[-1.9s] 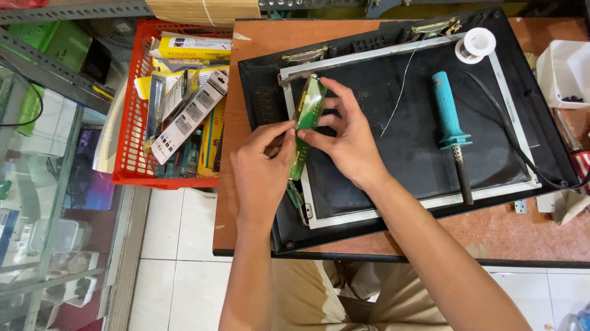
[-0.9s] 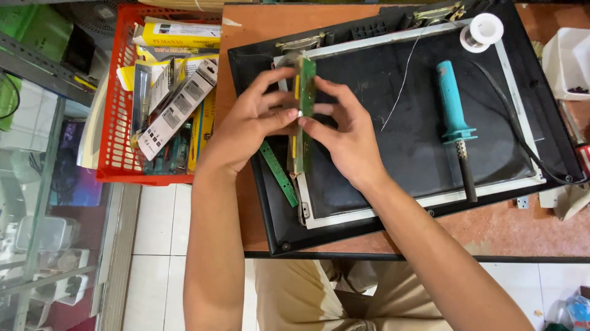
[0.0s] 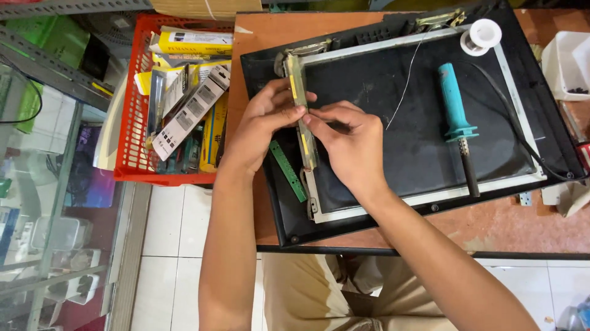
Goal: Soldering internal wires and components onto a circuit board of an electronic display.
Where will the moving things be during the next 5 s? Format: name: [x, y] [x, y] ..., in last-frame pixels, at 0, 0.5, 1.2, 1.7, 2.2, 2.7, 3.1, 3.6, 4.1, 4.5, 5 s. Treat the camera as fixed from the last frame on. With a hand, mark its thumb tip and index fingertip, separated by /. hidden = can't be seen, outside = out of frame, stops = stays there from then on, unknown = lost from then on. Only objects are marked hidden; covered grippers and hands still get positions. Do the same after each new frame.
green circuit board: [301, 112] [297, 111] [298, 121] [302, 121] stops
left hand: [306, 109]/[302, 79] [302, 104]/[297, 78] [291, 155]/[288, 88] [298, 157]/[290, 95] [295, 154]/[289, 97] [295, 153]/[289, 100] [297, 153]/[291, 106] [297, 149]/[292, 112] [297, 138]/[289, 109] [297, 138]/[289, 112] [303, 140]/[289, 113]
right hand: [307, 117]/[308, 114] [300, 122]/[304, 111] [291, 167]/[305, 133] [291, 170]/[307, 132] [292, 170]/[306, 132] [309, 150]/[308, 132] [307, 151]/[309, 134] [292, 162]/[308, 133] [301, 144]/[314, 127] [302, 143]/[313, 134] [297, 148]/[310, 129]

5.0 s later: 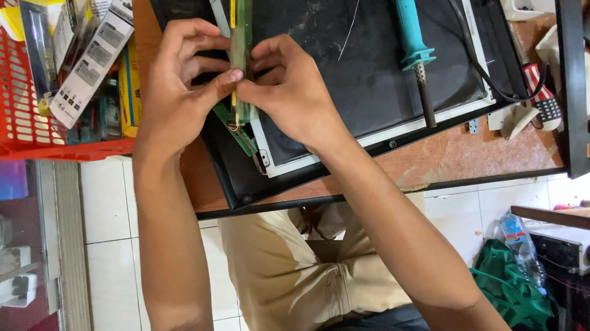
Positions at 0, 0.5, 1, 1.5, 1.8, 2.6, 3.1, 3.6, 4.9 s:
green circuit board: [241, 53] [240, 54] [243, 59] [242, 60] [242, 59] [238, 59] [240, 38] [210, 41] [209, 43]
left hand: [243, 73]/[218, 35] [235, 69]/[224, 32] [238, 86]/[230, 32] [232, 87]/[229, 29] [230, 90]/[230, 37] [238, 88]/[214, 38] [223, 45]/outside [231, 76]/[224, 31] [211, 65]/[211, 11]
right hand: [238, 85]/[252, 61] [243, 87]/[253, 75] [238, 124]/[253, 63] [232, 115]/[249, 60] [231, 114]/[249, 61] [233, 111]/[237, 57] [238, 92]/[244, 53] [239, 89]/[242, 86] [232, 93]/[244, 61]

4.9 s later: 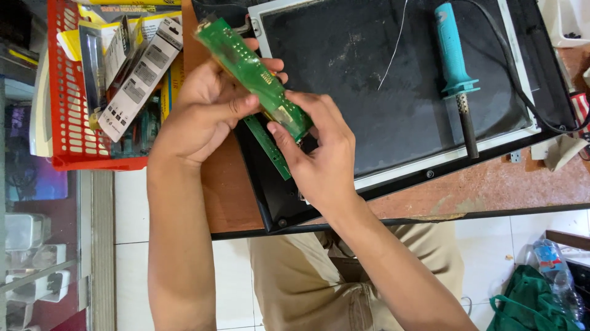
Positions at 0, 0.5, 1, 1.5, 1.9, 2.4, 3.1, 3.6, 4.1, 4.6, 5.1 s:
green circuit board: [254, 79] [248, 70] [241, 94] [247, 104] [248, 105] [232, 109] [238, 103] [251, 102] [255, 105] [250, 100] [254, 101]
left hand: [255, 99]/[257, 49] [251, 63]/[247, 60] [243, 72]/[236, 83] [245, 74]/[246, 77] [262, 89]/[248, 74] [241, 121]/[202, 87] [239, 67]/[218, 61] [241, 68]/[209, 39] [260, 116]/[254, 96] [260, 102]/[247, 100] [236, 78]/[244, 79]
right hand: [272, 125]/[286, 96] [271, 134]/[272, 96] [284, 142]/[274, 115] [344, 144]/[334, 139] [361, 144]/[353, 139] [353, 155]/[349, 149] [355, 156]/[349, 152] [356, 157]/[350, 155] stops

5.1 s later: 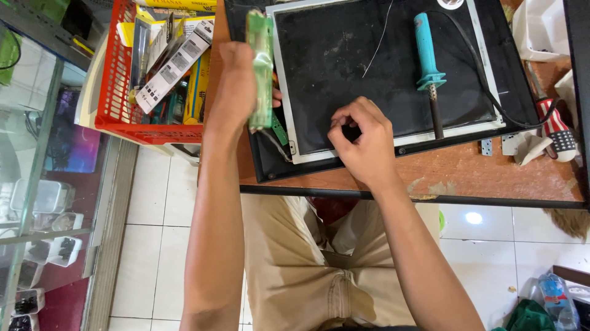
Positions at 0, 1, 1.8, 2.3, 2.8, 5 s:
green circuit board: [260, 71] [283, 80] [266, 48] [261, 59] [253, 53] [243, 67]
left hand: [247, 48]/[254, 55] [288, 80]/[273, 59] [284, 42]/[251, 41] [279, 49]/outside [270, 43]/[248, 36] [458, 13]/[464, 12]
right hand: [339, 123]/[334, 125] [339, 123]/[332, 125] [312, 147]/[317, 127] [308, 164]/[313, 132] [338, 156]/[341, 137] unknown

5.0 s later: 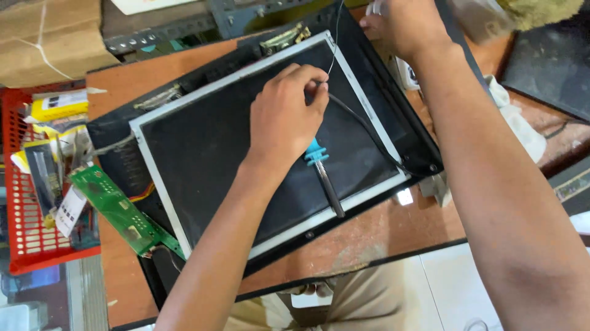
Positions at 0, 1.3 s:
teal soldering iron: [314, 151] [372, 139]
left hand: [320, 91]/[326, 87] [209, 212]/[199, 187]

